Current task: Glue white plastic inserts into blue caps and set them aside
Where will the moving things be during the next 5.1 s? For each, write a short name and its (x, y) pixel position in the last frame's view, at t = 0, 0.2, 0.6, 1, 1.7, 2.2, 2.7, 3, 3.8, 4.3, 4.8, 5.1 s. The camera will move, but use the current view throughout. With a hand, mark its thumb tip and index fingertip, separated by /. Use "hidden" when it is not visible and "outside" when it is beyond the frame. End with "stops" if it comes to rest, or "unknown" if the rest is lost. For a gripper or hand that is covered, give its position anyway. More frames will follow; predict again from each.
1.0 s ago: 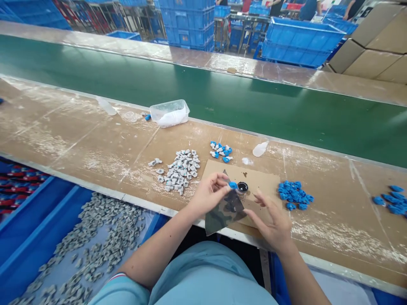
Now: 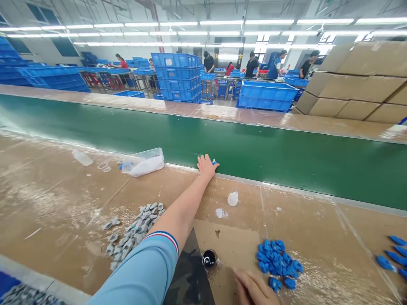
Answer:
bunch of blue-and-white assembled caps: (213, 163) (216, 159) (215, 179) stops
blue plastic cap: hidden hidden hidden hidden hidden hidden (241, 290) (228, 292) (205, 262) (206, 269) (200, 289) (198, 297)
white plastic insert: hidden hidden hidden hidden hidden hidden hidden hidden (188, 280) (187, 280) (195, 295) (193, 297)
left hand: (217, 164)/(208, 155) (218, 159)/(210, 152) (208, 178)/(203, 168) (175, 257)/(176, 242) (181, 270)/(183, 254) (176, 277)/(179, 264) (138, 273)/(144, 265) (132, 276)/(142, 265) (191, 284)/(196, 276) (188, 283)/(194, 275) (196, 303)/(199, 285) (199, 304)/(199, 283)

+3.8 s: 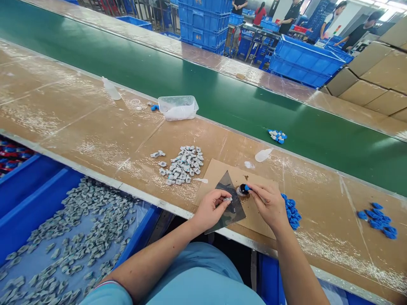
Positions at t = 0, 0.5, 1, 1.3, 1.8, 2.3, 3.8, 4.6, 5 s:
small translucent glue bottle: (263, 155) (263, 155) (263, 155) (263, 155) (263, 155) (263, 155) (265, 187) (260, 184) (261, 184)
blue plastic cap: (247, 188) (248, 192) (249, 200) (245, 204) (245, 214) (246, 208) (229, 151) stops
white plastic insert: (228, 199) (227, 199) (241, 204) (239, 205) (241, 213) (241, 208) (226, 153) stops
left hand: (229, 201)/(231, 199) (228, 201)/(231, 198) (244, 207)/(240, 201) (244, 209)/(239, 200) (241, 215)/(244, 205) (244, 209)/(241, 202) (225, 163)/(225, 156) stops
right hand: (251, 190)/(243, 185) (252, 194)/(246, 190) (252, 203)/(248, 196) (248, 208)/(244, 200) (248, 217)/(244, 213) (248, 213)/(245, 206) (275, 187)/(262, 182) (277, 183)/(258, 179) (278, 184)/(259, 181)

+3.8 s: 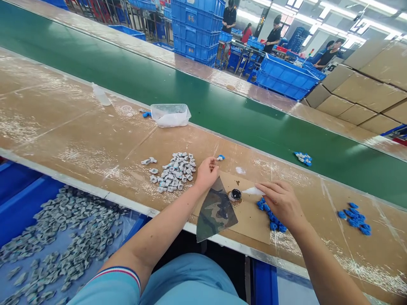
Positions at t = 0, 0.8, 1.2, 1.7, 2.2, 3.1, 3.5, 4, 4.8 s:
small translucent glue bottle: (254, 191) (250, 188) (250, 188) (252, 190) (257, 190) (265, 170) stops
left hand: (217, 169)/(217, 162) (216, 168)/(217, 163) (216, 168)/(217, 163) (215, 168)/(217, 163) (216, 168)/(218, 163) (216, 166)/(217, 162) (216, 167)/(217, 162) (207, 181)/(212, 176) (188, 190)/(194, 183)
right hand: (264, 190)/(252, 186) (265, 187)/(248, 184) (266, 187)/(249, 185) (267, 188)/(254, 185) (260, 192)/(255, 188) (257, 171)/(262, 168) (269, 204)/(267, 200) unknown

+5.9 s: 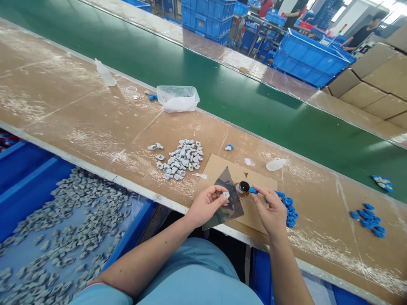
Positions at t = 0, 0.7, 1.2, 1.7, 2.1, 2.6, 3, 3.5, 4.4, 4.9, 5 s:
blue plastic cap: (252, 191) (252, 190) (239, 205) (238, 212) (242, 212) (241, 216) (238, 220) (238, 225) (234, 247) stops
white plastic insert: (226, 195) (227, 196) (232, 205) (233, 211) (235, 212) (235, 216) (232, 220) (231, 226) (228, 247) stops
left hand: (231, 196)/(227, 193) (230, 198)/(227, 193) (235, 208)/(235, 201) (233, 213)/(237, 204) (235, 212)/(238, 208) (236, 217)/(239, 211) (233, 221)/(238, 216) (233, 229)/(228, 237) (232, 251)/(223, 263) (233, 245)/(216, 257) (235, 246)/(217, 259)
right hand: (254, 193)/(251, 186) (252, 194)/(250, 186) (240, 209)/(238, 203) (240, 216)/(238, 209) (242, 216)/(241, 210) (242, 221)/(242, 216) (239, 226)/(237, 219) (239, 231)/(239, 222) (234, 251)/(228, 249) (234, 246)/(233, 262) (235, 248)/(232, 263)

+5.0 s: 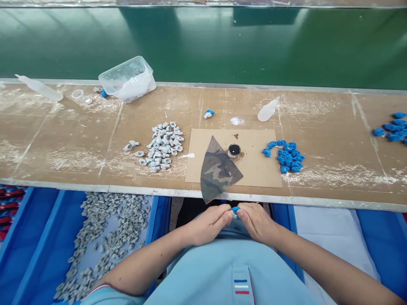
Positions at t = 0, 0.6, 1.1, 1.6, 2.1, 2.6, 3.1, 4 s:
blue plastic cap: (235, 209) (236, 208) (233, 205) (232, 205) (214, 144) (210, 121) stops
white plastic insert: (231, 210) (229, 206) (228, 202) (229, 202) (210, 147) (207, 123) stops
blue plastic cap: hidden hidden hidden hidden hidden hidden (264, 158) (241, 150)
left hand: (236, 210)/(225, 224) (236, 211)/(227, 221) (223, 206)/(232, 198) (224, 205)/(232, 198) (211, 148)/(207, 154) (196, 129)/(196, 129) (179, 151)/(184, 149) (220, 174)/(220, 168)
right hand: (239, 211)/(242, 222) (239, 211)/(236, 221) (239, 207)/(231, 201) (242, 209)/(233, 205) (272, 156)/(267, 149) (260, 156)/(260, 153) (261, 159)/(261, 153) (244, 153)/(239, 147)

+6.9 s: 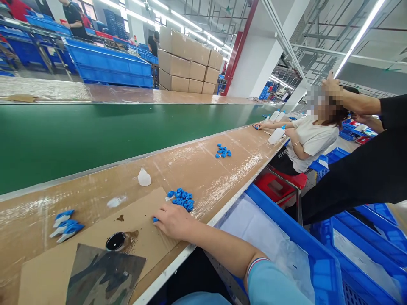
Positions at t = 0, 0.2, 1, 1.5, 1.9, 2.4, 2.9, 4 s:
blue plastic cap: (155, 219) (156, 219) (157, 220) (142, 232) (125, 235) (121, 237) (115, 269) (119, 279)
white plastic insert: hidden hidden hidden (70, 302) (73, 296) (79, 293) (98, 290) (113, 290)
right hand: (152, 226)/(156, 222) (151, 226)/(154, 220) (155, 224)/(153, 222) (141, 238)/(140, 230) (129, 237)/(125, 234) (126, 237)/(119, 236) (120, 268)/(115, 265) (125, 281)/(116, 281)

